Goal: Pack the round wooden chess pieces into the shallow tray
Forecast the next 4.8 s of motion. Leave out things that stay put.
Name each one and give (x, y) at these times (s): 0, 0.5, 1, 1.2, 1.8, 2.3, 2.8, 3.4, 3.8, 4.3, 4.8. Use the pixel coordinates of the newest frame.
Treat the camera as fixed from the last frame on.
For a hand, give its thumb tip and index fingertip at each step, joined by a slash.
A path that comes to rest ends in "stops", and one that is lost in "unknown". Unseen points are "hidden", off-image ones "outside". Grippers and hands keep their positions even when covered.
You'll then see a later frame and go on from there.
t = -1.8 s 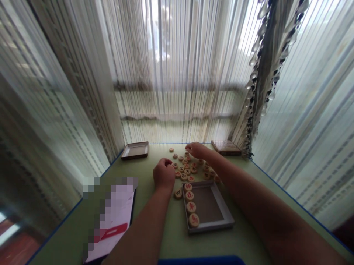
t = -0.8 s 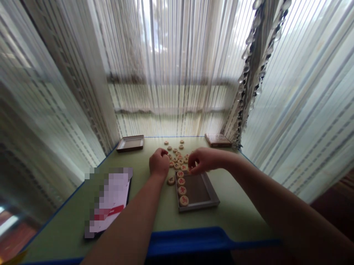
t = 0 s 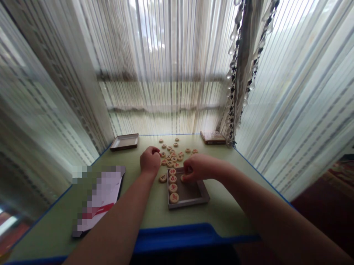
right hand: (186, 181)/(187, 174) (185, 183)/(186, 175) (183, 178)/(185, 173) (183, 177)/(183, 174) (182, 174)/(184, 174) (182, 174)/(181, 174) (183, 174)/(181, 173) (185, 175)/(181, 176) (183, 174)/(182, 175) (184, 157)/(181, 156) (188, 153)/(186, 153)

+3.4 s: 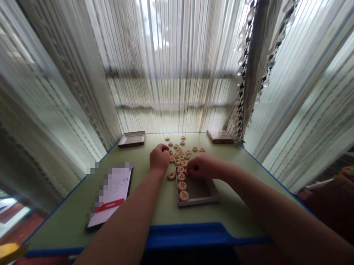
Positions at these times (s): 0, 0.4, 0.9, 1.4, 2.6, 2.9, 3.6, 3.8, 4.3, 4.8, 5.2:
round wooden chess piece: (168, 138) (168, 138) (168, 138) (168, 138) (168, 138) (168, 138) (169, 139) (174, 141) (192, 169) (188, 170) (187, 173)
left hand: (165, 152)/(169, 150) (165, 152)/(169, 150) (165, 152)/(169, 150) (164, 152)/(168, 150) (165, 153)/(169, 151) (160, 150)/(161, 146) (153, 141)/(161, 146) (159, 142)/(163, 148) (171, 152)/(171, 154) (171, 152)/(170, 153) (167, 151)/(166, 150)
right hand: (193, 173)/(189, 174) (191, 172)/(189, 173) (192, 155)/(188, 154) (196, 151)/(193, 151) (205, 151)/(205, 150) (188, 142)/(186, 141) (168, 140)/(169, 139) (174, 142)/(174, 140) (190, 169)/(190, 167) (188, 171)/(189, 167) (187, 173)/(188, 171)

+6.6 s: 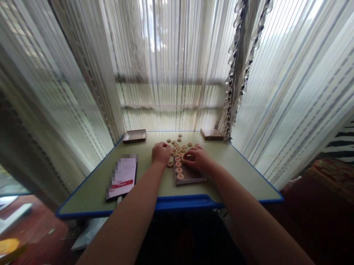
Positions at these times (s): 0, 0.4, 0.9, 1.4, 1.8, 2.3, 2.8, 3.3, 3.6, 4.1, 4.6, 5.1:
left hand: (168, 146)/(167, 147) (168, 146)/(168, 148) (167, 146)/(168, 147) (167, 146)/(167, 147) (168, 146)/(168, 147) (168, 146)/(168, 147) (168, 146)/(168, 148) (169, 152)/(170, 148) (168, 153)/(170, 148) (163, 153)/(167, 147) (163, 151)/(165, 147) (162, 148)/(165, 147)
right hand: (183, 161)/(184, 159) (183, 162)/(185, 159) (184, 162)/(185, 160) (184, 161)/(184, 159) (184, 161)/(185, 159) (184, 162)/(185, 159) (191, 151)/(188, 149) (202, 155)/(201, 152) (201, 155)/(201, 155) (203, 152)/(201, 150) (194, 148)/(190, 144) (187, 149)/(184, 147)

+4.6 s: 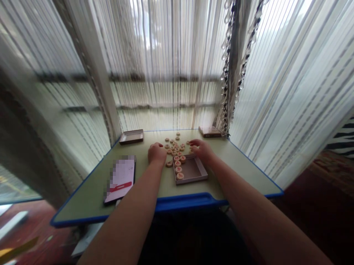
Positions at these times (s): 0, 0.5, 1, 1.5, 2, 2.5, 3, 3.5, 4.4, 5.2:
round wooden chess piece: hidden (185, 145) (192, 167) (191, 170) (188, 169) (185, 166) (185, 166) (184, 166) (184, 166) hidden
round wooden chess piece: hidden hidden hidden hidden hidden hidden hidden hidden (204, 155) (185, 164)
right hand: (193, 147)/(189, 143) (186, 148)/(183, 147) (192, 164)/(193, 163) (192, 169)/(191, 163) (190, 170)/(190, 167) (186, 169)/(186, 167) (185, 167)/(185, 167) (196, 159)/(190, 158) (203, 154)/(203, 153) (185, 167)/(187, 167)

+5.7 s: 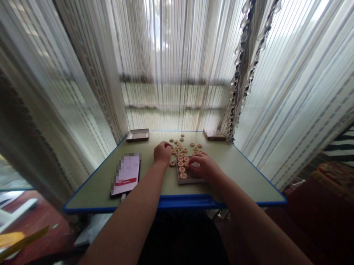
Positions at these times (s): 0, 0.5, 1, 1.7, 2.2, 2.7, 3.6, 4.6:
round wooden chess piece: (199, 146) (199, 146) (199, 146) (199, 146) (199, 146) (205, 154) (198, 166) (196, 167)
right hand: (188, 167)/(189, 166) (189, 164)/(190, 162) (180, 173)/(178, 168) (191, 156)/(189, 154) (203, 149)/(200, 147) (204, 153)/(205, 151) (198, 167)/(197, 165) (195, 156)/(197, 161)

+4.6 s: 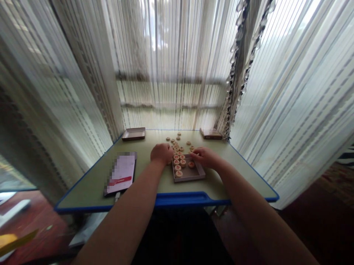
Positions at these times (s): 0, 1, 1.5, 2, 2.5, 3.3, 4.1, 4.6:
round wooden chess piece: (191, 165) (191, 162) (190, 167) (187, 167) (185, 165) stops
left hand: (168, 149)/(168, 151) (171, 148)/(171, 150) (171, 148)/(172, 151) (171, 148)/(172, 150) (170, 148)/(171, 150) (171, 148)/(172, 150) (177, 146)/(176, 151) (169, 150)/(172, 148)
right hand: (190, 154)/(192, 160) (191, 160)/(191, 158) (189, 168)/(190, 164) (190, 169)/(189, 165) (190, 168)/(189, 165) (190, 169)/(189, 161) (189, 153)/(189, 153) (191, 148)/(191, 150)

